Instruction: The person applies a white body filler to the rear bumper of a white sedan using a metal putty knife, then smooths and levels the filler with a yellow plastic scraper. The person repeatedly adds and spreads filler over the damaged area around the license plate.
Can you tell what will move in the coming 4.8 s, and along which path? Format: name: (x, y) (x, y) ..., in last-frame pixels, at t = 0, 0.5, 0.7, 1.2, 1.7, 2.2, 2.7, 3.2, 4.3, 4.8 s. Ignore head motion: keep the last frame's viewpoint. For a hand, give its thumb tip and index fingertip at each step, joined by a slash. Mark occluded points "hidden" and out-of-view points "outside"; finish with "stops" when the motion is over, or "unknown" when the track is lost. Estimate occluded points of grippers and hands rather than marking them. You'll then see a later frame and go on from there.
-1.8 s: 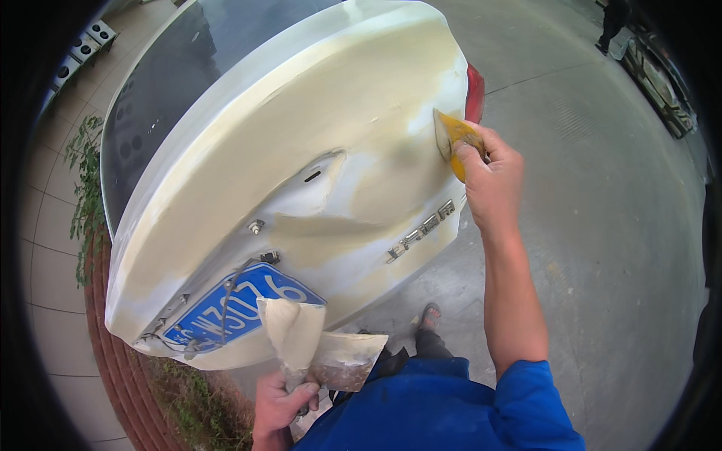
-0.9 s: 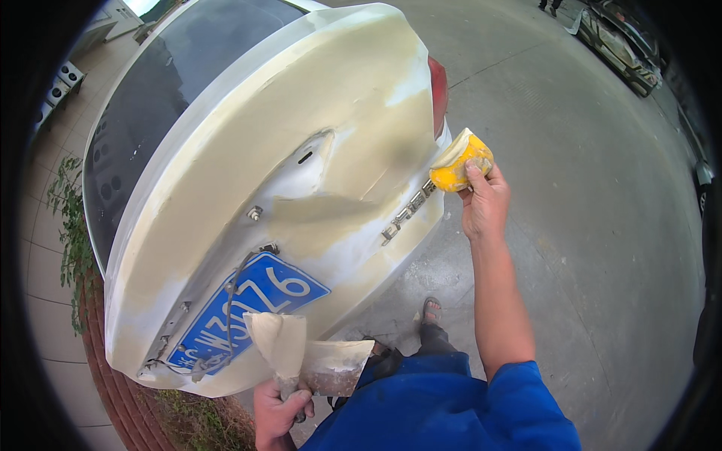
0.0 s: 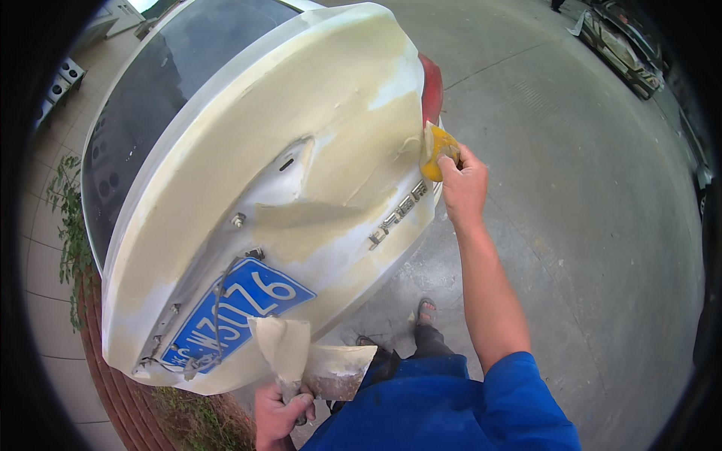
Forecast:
yellow plastic scraper: (439, 151) (433, 155) (410, 179) (387, 207) (438, 134) (337, 212) (382, 276) (444, 114) (321, 346) (312, 224)
pair of metal putty knives with filler: (305, 361) (295, 365) (296, 362) (297, 358) (302, 364) (298, 361) (346, 325) (332, 354) (309, 334) (288, 375)
left hand: (307, 395)/(308, 399) (300, 400)/(301, 402) (296, 396)/(296, 401) (295, 394)/(297, 397) (304, 398)/(306, 400) (298, 397)/(300, 398) (331, 363)/(335, 363) (319, 389)/(321, 390) (311, 378)/(313, 375) (286, 412)/(288, 409)
right hand: (443, 158)/(441, 143) (438, 160)/(434, 143) (418, 188)/(416, 168) (397, 216)/(396, 195) (444, 139)/(436, 122) (354, 224)/(347, 204) (384, 297)/(371, 268) (451, 116)/(440, 104) (348, 361)/(321, 348) (324, 246)/(289, 231)

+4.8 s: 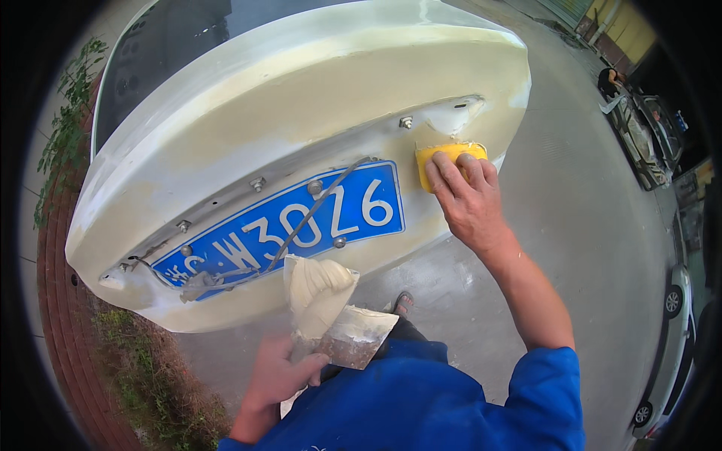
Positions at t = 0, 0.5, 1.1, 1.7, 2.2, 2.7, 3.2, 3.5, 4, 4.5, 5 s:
yellow plastic scraper: (449, 161) (439, 145) (447, 174) (482, 205) (435, 193) (464, 189) (464, 176) (473, 184) (488, 168) (511, 155) (466, 148)
pair of metal putty knives with filler: (334, 313) (308, 314) (306, 308) (321, 325) (317, 323) (323, 327) (337, 327) (352, 322) (378, 309) (401, 305) (396, 308)
left hand: (321, 359)/(321, 356) (301, 349)/(302, 351) (301, 344)/(301, 348) (312, 365)/(314, 359) (310, 365)/(311, 363) (318, 368)/(317, 367) (333, 369)/(332, 368) (349, 364)/(348, 364) (380, 351)/(377, 353) (401, 348)/(398, 348) (398, 350)/(395, 353)
right hand: (443, 184)/(429, 157) (431, 189)/(425, 163) (441, 210)/(432, 183) (489, 206)/(490, 193) (449, 194)/(444, 188) (479, 195)/(474, 185) (482, 180)/(474, 173) (486, 182)/(478, 176) (502, 168)/(494, 162) (524, 159)/(515, 149) (479, 173)/(469, 150)

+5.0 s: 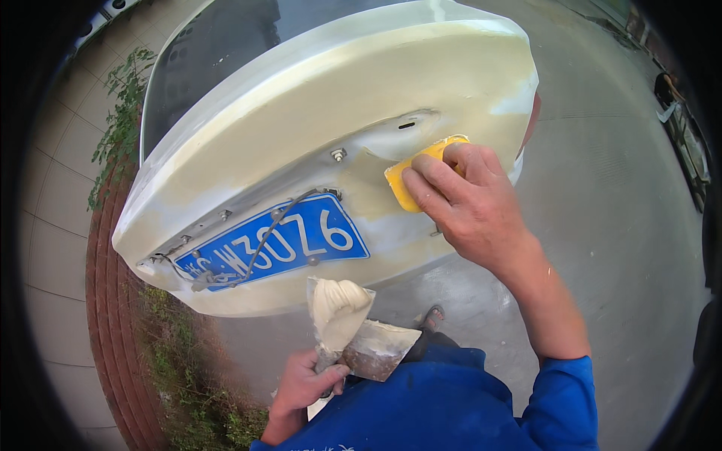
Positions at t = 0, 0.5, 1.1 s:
yellow plastic scraper: (422, 173) (458, 175) (461, 211)
pair of metal putty knives with filler: (355, 329) (341, 327) (348, 327)
right hand: (443, 201)/(422, 175) (457, 202)/(439, 173) (467, 231)/(455, 209)

